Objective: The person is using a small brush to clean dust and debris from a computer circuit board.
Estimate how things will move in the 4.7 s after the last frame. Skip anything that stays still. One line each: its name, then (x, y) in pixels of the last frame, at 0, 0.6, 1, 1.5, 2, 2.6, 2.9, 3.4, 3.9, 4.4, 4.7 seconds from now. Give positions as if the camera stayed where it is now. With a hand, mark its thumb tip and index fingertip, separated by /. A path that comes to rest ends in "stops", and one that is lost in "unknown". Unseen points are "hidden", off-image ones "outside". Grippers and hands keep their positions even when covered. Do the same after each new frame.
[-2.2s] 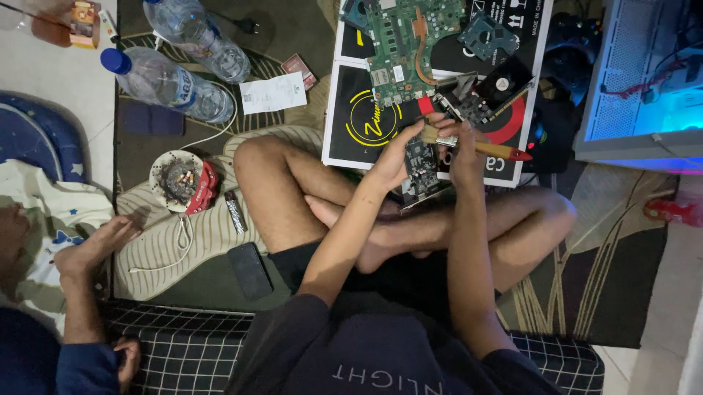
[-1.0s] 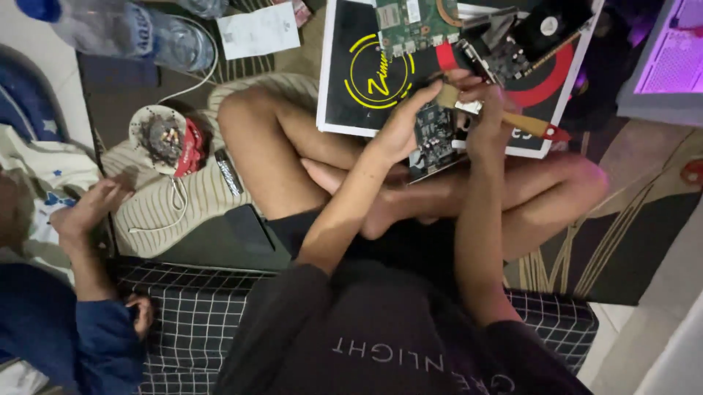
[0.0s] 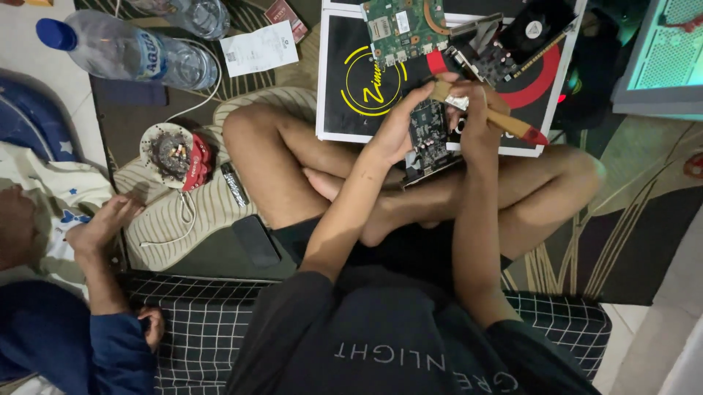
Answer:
left hand: (430, 86)/(451, 79) (425, 84)/(455, 77) (430, 86)/(456, 77) (426, 81)/(454, 73) (427, 78)/(449, 75) (431, 68)/(449, 78) (433, 67)/(452, 76) (434, 72)/(453, 75) (431, 74)/(451, 78) (430, 68)/(449, 76) (430, 68)/(450, 65)
right hand: (478, 86)/(449, 93) (467, 93)/(451, 100) (485, 86)/(456, 97) (479, 84)/(449, 100) (482, 80)/(446, 90) (486, 79)/(449, 91) (488, 77)/(448, 90) stops

